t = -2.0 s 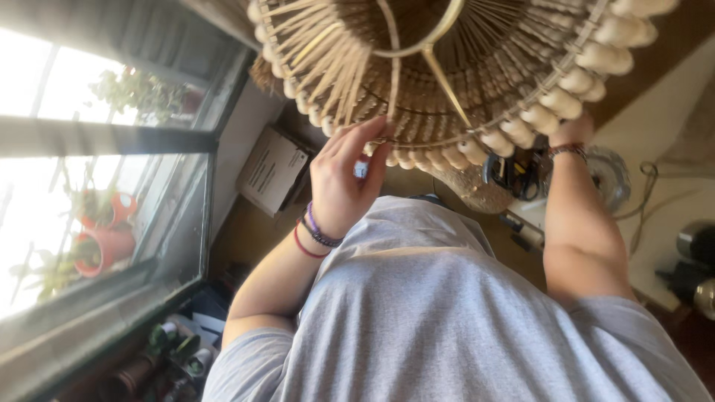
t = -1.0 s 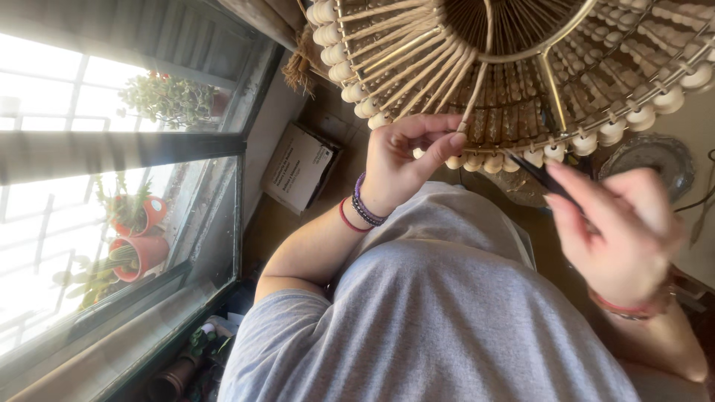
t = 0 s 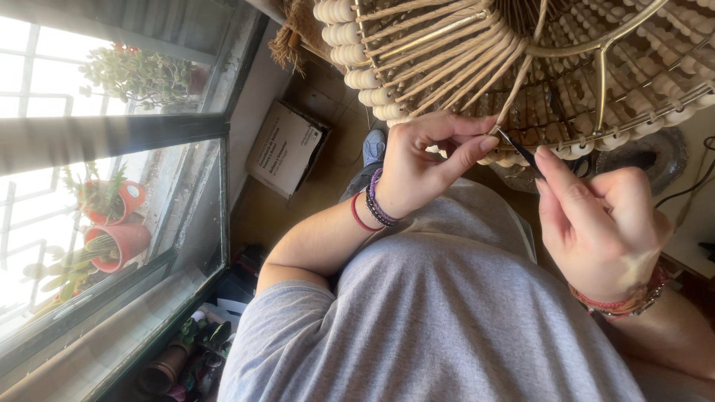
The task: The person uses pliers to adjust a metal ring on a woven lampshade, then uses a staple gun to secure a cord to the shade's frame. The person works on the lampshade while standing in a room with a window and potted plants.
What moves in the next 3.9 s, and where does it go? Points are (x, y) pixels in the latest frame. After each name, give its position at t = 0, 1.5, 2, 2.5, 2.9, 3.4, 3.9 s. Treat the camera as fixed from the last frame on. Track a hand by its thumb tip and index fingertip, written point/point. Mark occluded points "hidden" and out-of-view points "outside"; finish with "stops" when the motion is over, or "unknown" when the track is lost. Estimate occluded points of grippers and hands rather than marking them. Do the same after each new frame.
tan twisted cord: (518, 82) (530, 84) (532, 84) (537, 81) stops
right hand: (549, 174)/(547, 156) (567, 164)/(539, 151) (554, 155)/(544, 155) (558, 172)/(538, 149) (572, 159)/(538, 147) (565, 159)/(537, 147) (563, 156)/(539, 148)

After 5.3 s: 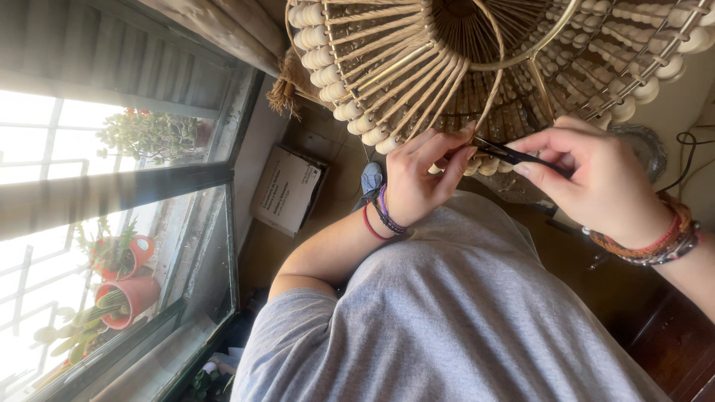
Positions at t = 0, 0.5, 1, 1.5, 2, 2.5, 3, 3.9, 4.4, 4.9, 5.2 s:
black-handled pliers: (516, 157) (519, 156) (504, 152) (507, 155) (506, 152) (514, 150) (507, 148) (508, 144) (510, 160) (505, 162) (500, 154)
left hand: (471, 150)/(472, 137) (471, 147)/(471, 136) (477, 150)/(474, 139) (477, 156)/(470, 147) (477, 150)/(468, 155) (475, 152)/(470, 148) (479, 146)/(481, 128) (481, 139)/(486, 126) (483, 138)/(486, 123) (466, 152)/(466, 133) (470, 151)/(470, 135)
right hand: (521, 169)/(513, 149) (521, 163)/(517, 146) (533, 163)/(524, 154) (532, 170)/(526, 157) (536, 159)/(522, 152) (533, 162)/(529, 148) (535, 161)/(523, 151) (529, 158)/(524, 148) (540, 180)/(525, 165) (527, 178)/(522, 168) (521, 174)/(517, 160)

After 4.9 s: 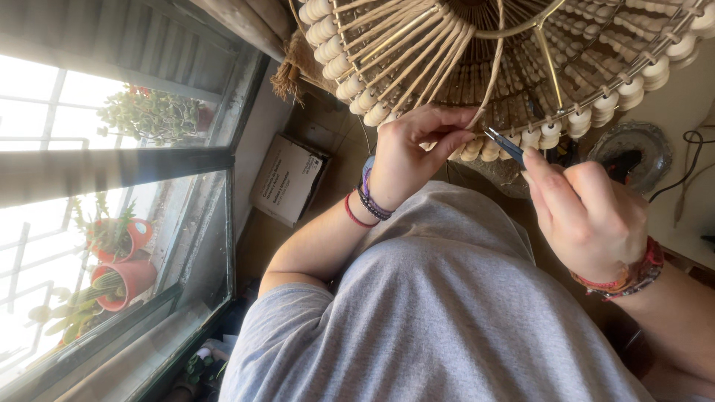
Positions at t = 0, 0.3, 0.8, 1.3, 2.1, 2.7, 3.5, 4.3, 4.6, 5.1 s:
black-handled pliers: (511, 148) (506, 141) (506, 138) (505, 137) (507, 131) (507, 129) (507, 127) (524, 141) (521, 139) (510, 128)
right hand: (533, 166)/(527, 155) (526, 161)/(523, 147) (527, 159)/(523, 144) (525, 157)/(520, 144) (528, 150)/(524, 138) (536, 148)/(521, 133) (536, 138)/(521, 131) (521, 146)/(525, 132) (521, 145)/(524, 131) (529, 139)/(524, 130)

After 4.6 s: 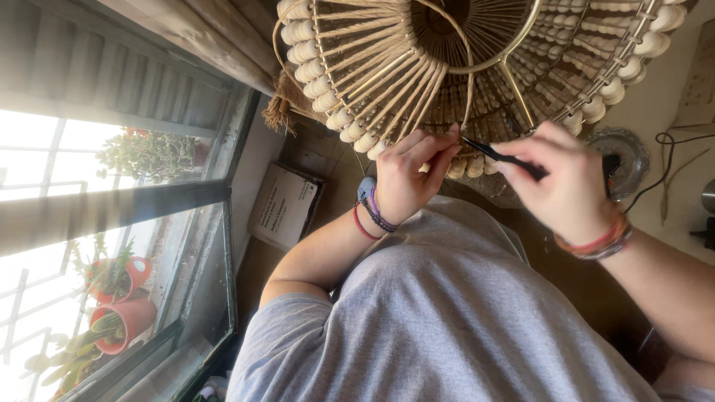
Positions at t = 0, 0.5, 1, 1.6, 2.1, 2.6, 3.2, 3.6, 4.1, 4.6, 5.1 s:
black-handled pliers: (498, 155) (486, 147) (502, 166) (487, 154) (499, 157) (502, 155) (502, 160) (497, 164) (496, 164) (499, 168) (496, 153)
right hand: (498, 161)/(500, 148) (505, 155)/(499, 147) (497, 170)/(501, 154) (495, 173)/(497, 165) (514, 172)/(494, 165) (506, 170)/(497, 162) (507, 172)/(495, 162) (493, 178)/(492, 171) (491, 178)/(492, 170) (490, 174)/(494, 164) (500, 172)/(494, 162)

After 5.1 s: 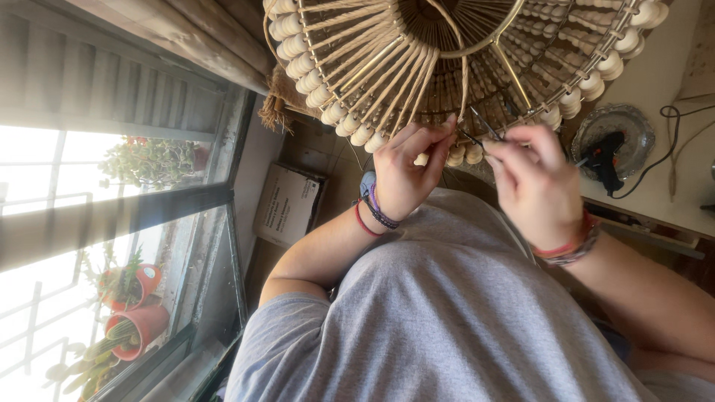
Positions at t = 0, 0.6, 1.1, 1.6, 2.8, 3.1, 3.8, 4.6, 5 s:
black-handled pliers: (492, 137) (494, 143) (494, 144) (495, 142) (489, 151) (491, 150) (498, 144) (494, 151) (499, 153)
right hand: (496, 156)/(490, 147) (497, 153)/(485, 146) (500, 152)/(487, 147) (492, 152)/(487, 142) (484, 160)/(490, 151) (489, 156)/(493, 153) (496, 150)/(484, 146) (491, 161)/(492, 153) (500, 170)/(492, 162)

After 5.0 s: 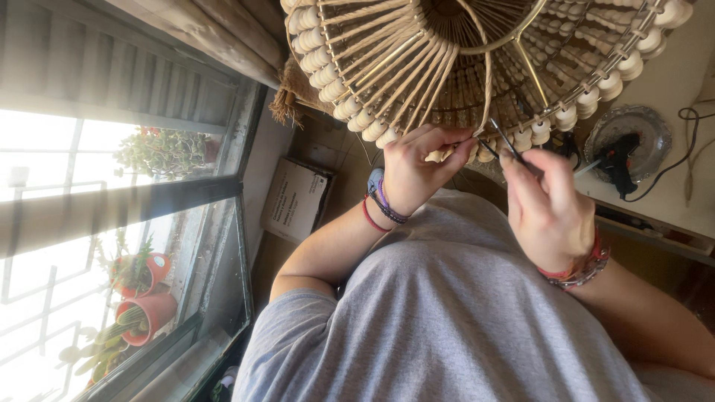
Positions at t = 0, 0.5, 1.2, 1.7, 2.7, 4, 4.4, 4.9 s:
black-handled pliers: (512, 151) (542, 160) (590, 136) (572, 117) hidden hidden hidden hidden
metal staple gun: hidden (553, 140) (553, 140) (539, 123) (581, 178) (492, 159) stops
tan twisted cord: (488, 83) (488, 87) (466, 73) (468, 81) (465, 90) (439, 90) stops
left hand: (473, 141)/(469, 137) (482, 133)/(477, 135) (465, 131)/(466, 124) (466, 138)/(468, 130) (453, 144)/(446, 144) (412, 142)/(420, 140) (404, 139)/(416, 138) (407, 138)/(415, 139)
right hand: (512, 168)/(504, 160) (547, 173)/(537, 165) (581, 163)/(586, 134) (521, 139)/(544, 121) (555, 190)/(560, 176) (511, 182)/(525, 148) (530, 178)/(529, 148) (526, 178)/(532, 143)

